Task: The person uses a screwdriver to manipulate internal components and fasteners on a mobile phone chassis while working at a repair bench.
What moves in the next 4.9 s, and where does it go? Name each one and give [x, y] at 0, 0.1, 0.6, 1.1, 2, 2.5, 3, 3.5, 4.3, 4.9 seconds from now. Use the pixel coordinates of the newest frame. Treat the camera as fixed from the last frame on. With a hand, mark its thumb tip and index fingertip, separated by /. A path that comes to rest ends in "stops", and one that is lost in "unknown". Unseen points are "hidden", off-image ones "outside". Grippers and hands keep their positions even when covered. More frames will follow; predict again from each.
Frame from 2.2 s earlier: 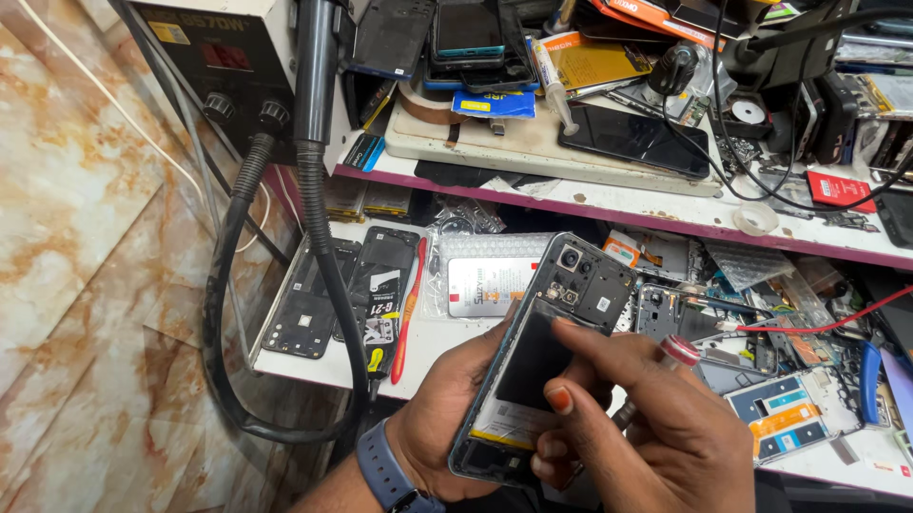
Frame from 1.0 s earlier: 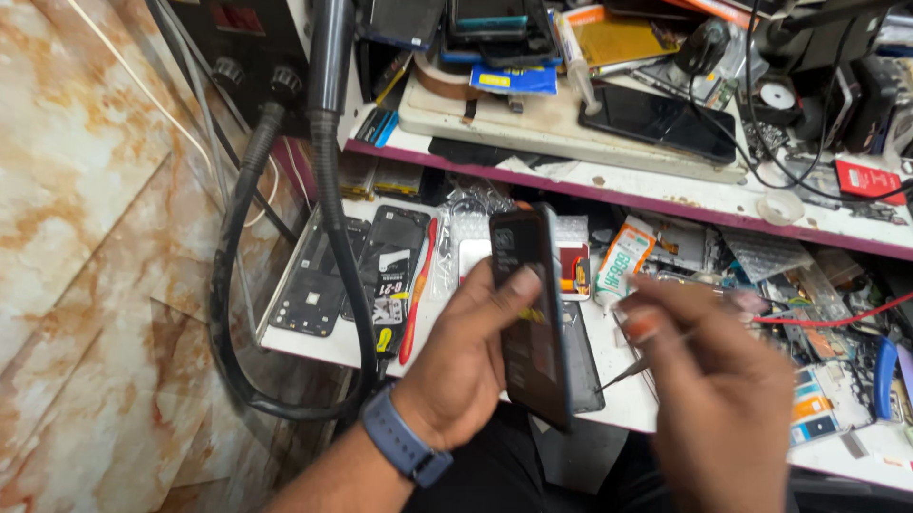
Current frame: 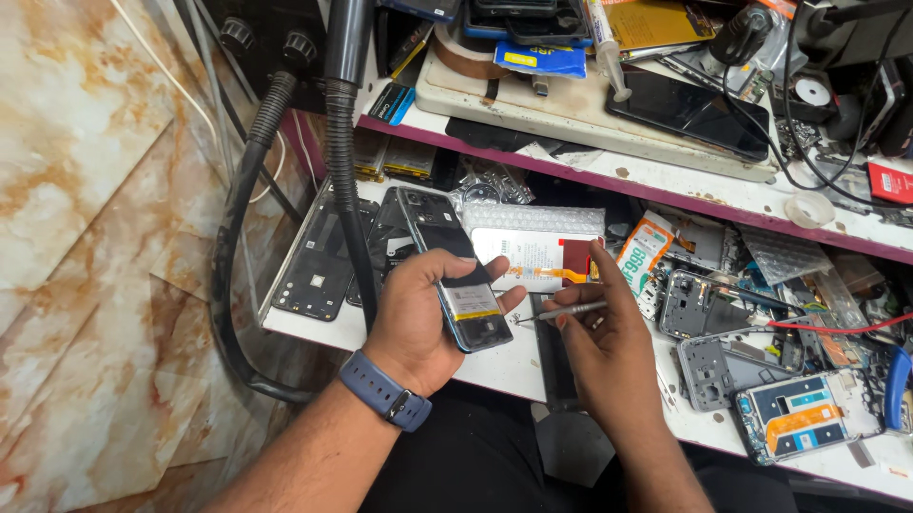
smartphone with exposed internals: [454, 268] [457, 271] [523, 297] [540, 309] [539, 304] [548, 319] [543, 318] [509, 276] [499, 271] [492, 268]
silver precision screwdriver with red cap: [573, 309] [576, 309] [660, 299] [672, 306] [679, 316] [680, 316] [669, 306] [661, 324] [597, 330] [587, 325]
left hand: [463, 259]/[488, 252] [464, 271]/[468, 239] [535, 310]/[495, 210] [562, 310]/[569, 300] [553, 298]/[557, 293] [549, 326]/[518, 225] [551, 325]/[551, 242] [520, 293]/[514, 222] [514, 302]/[504, 215] [507, 299]/[493, 207]
right hand: [565, 322]/[597, 243] [569, 322]/[603, 243] [645, 305]/[789, 221] [649, 312]/[788, 228] [653, 315]/[839, 254] [638, 322]/[837, 272] [648, 313]/[783, 250] [625, 335]/[761, 259] [568, 345]/[614, 297] [570, 332]/[605, 305]

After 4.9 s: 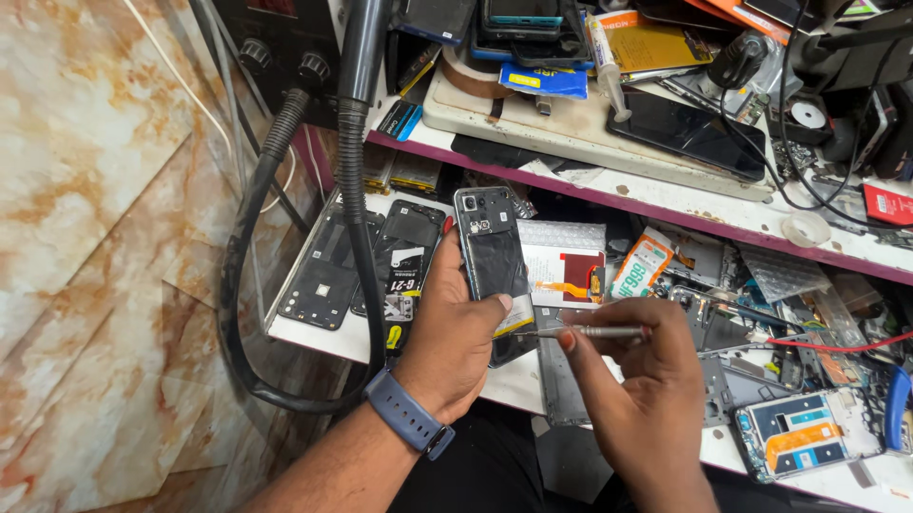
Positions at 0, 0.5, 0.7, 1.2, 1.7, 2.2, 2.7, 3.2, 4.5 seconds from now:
smartphone with exposed internals: [495, 275] [493, 273] [491, 271] [460, 257] [467, 267] [525, 310] [521, 305] [524, 307] [535, 324]
silver precision screwdriver with red cap: [588, 332] [587, 328] [584, 328] [590, 321] [625, 314] [663, 314] stops
left hand: [510, 306]/[497, 216] [509, 302]/[489, 208] [507, 301]/[488, 209] [479, 272]/[456, 197] [497, 279]/[498, 215] [560, 318]/[566, 306] [551, 317]/[557, 304] [556, 321]/[559, 306] [571, 348]/[573, 336]
right hand: [570, 339]/[605, 312] [576, 336]/[603, 310] [570, 333]/[600, 305] [576, 320]/[595, 303] [611, 310]/[639, 286] [668, 308]/[705, 283] [667, 310]/[705, 284] [663, 309]/[701, 284] [646, 318]/[707, 285]

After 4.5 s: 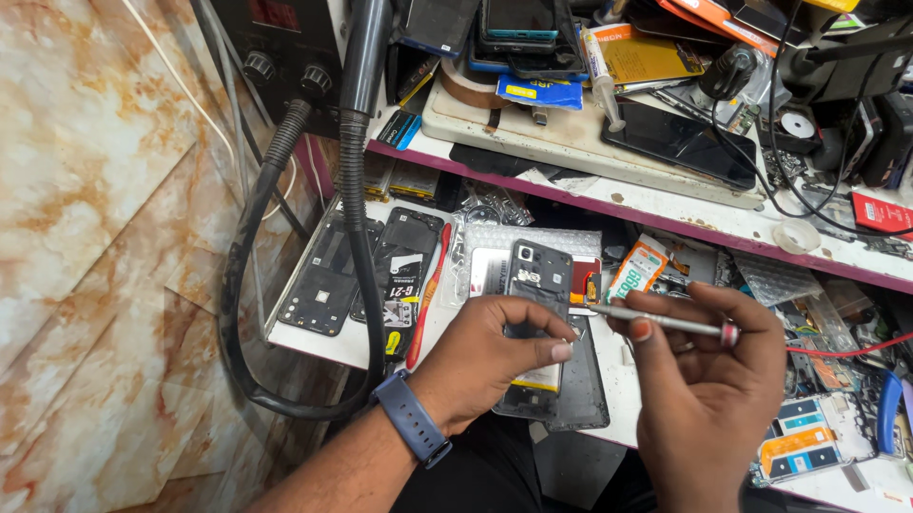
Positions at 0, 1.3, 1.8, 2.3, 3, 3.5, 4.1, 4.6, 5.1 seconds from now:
smartphone with exposed internals: [534, 329] [546, 341] [546, 347] [547, 355] [546, 365] [547, 368] [554, 374] [550, 373] [536, 365]
silver precision screwdriver with red cap: [656, 321] [648, 321] [640, 323] [633, 326] [635, 326] [630, 325] [635, 332] [627, 334] [610, 330]
left hand: [569, 353]/[571, 341] [577, 368]/[578, 361] [581, 377]/[580, 371] [579, 385]/[578, 380] [576, 390]/[576, 386] [572, 391]/[573, 386] [580, 400]/[582, 396] [578, 398]/[579, 397] [561, 382]/[564, 374]
right hand: [642, 323]/[702, 291] [638, 329]/[684, 292] [628, 331]/[668, 294] [615, 324]/[660, 295] [626, 319]/[658, 307] [614, 323]/[648, 286] [616, 329]/[668, 296] [606, 329]/[655, 299] [587, 339]/[629, 284]

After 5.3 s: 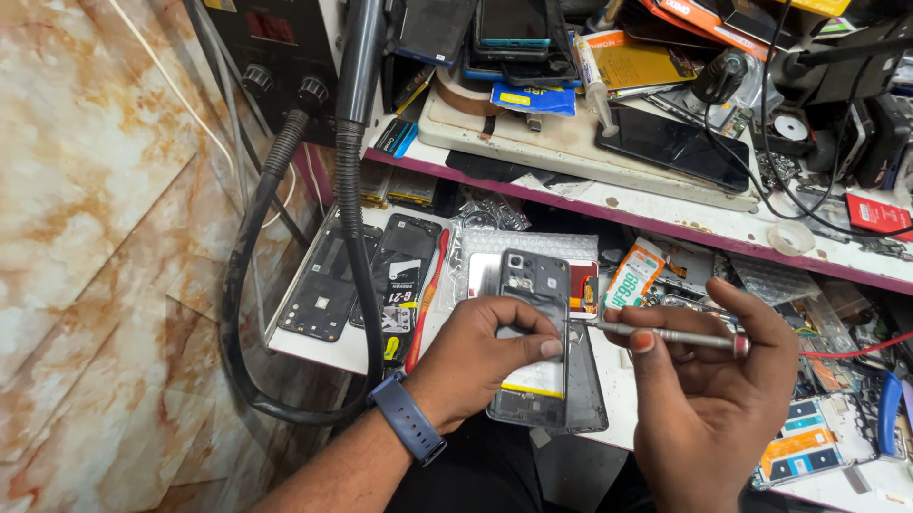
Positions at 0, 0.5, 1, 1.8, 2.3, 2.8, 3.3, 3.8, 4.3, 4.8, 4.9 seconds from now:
smartphone with exposed internals: [531, 338] [538, 323] [538, 325] [549, 345] [546, 350] [546, 358] [538, 350] [538, 314] stops
silver precision screwdriver with red cap: [660, 335] [663, 336] [661, 337] [665, 329] [650, 329] [650, 325] [633, 321] [623, 330] stops
left hand: [557, 349]/[556, 343] [558, 340]/[569, 328] [562, 337]/[572, 328] [565, 366]/[547, 236] [556, 374]/[509, 249] [556, 377]/[552, 285] [555, 370]/[551, 272] [532, 308]/[521, 255] [525, 300]/[511, 250] [503, 274]/[523, 255] [506, 275]/[523, 252]
right hand: [646, 331]/[719, 290] [649, 334]/[719, 292] [646, 333]/[713, 288] [647, 331]/[714, 292] [637, 331]/[662, 312] [634, 316]/[672, 307] [619, 323]/[657, 298] [584, 343]/[573, 314] [575, 350]/[579, 300] [582, 344]/[586, 302] [582, 344]/[583, 302]

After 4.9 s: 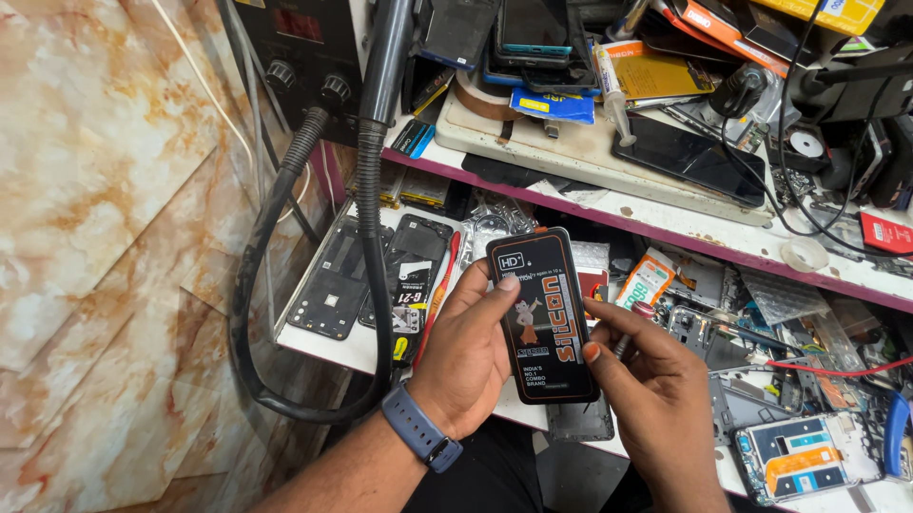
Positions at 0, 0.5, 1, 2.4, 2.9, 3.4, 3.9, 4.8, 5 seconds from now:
smartphone with exposed internals: [542, 316] [537, 319] [537, 318] [538, 321] [537, 321] [453, 302] [459, 303] [530, 356] [529, 352]
silver precision screwdriver with red cap: [623, 341] [620, 347] [622, 348] [619, 353] [619, 353] [585, 329] [569, 335] [654, 327] [654, 328]
left hand: [514, 279]/[530, 257] [524, 290]/[526, 260] [528, 292]/[530, 256] [530, 294]/[535, 255] [526, 292]/[534, 255] [429, 230]/[465, 241] [433, 247]/[466, 253] [559, 334]/[569, 324] [557, 330]/[563, 325]
right hand: [587, 349]/[589, 307] [578, 358]/[580, 313] [580, 358]/[582, 315] [581, 364]/[584, 316] [578, 365]/[580, 314] [585, 338]/[620, 272] [565, 349]/[616, 281] [649, 335]/[724, 280] [647, 336]/[720, 280]

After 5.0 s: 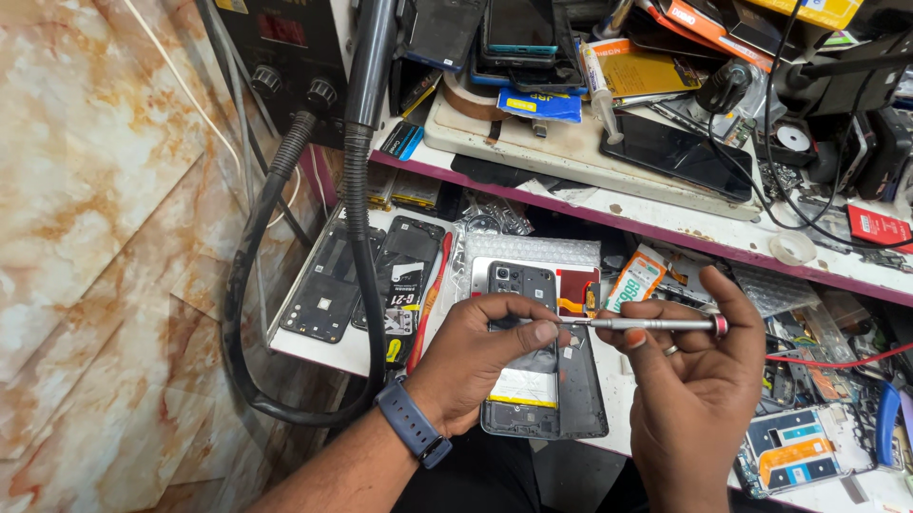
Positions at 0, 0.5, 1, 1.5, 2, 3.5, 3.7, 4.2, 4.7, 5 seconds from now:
smartphone with exposed internals: [521, 351] [518, 346] [517, 345] [523, 358] [521, 352] [537, 405] [538, 407] [542, 406] [528, 350] [525, 349]
silver precision screwdriver with red cap: [645, 323] [649, 325] [637, 327] [659, 328] [652, 330] [642, 330] [640, 329] [640, 321] [680, 346] [662, 346]
left hand: [548, 328]/[555, 323] [538, 314]/[547, 311] [534, 308]/[543, 307] [554, 333]/[560, 329] [553, 332]/[560, 327] [575, 417]/[559, 416] [576, 419]/[564, 416] [575, 416]/[564, 414] [567, 351]/[566, 344] [566, 349]/[565, 341]
right hand: [638, 332]/[710, 275] [641, 332]/[716, 276] [626, 337]/[687, 273] [645, 334]/[719, 281] [638, 337]/[715, 285] [621, 326]/[659, 306] [623, 324]/[656, 314] [616, 327]/[671, 294] [652, 341]/[754, 315] [637, 342]/[727, 313]

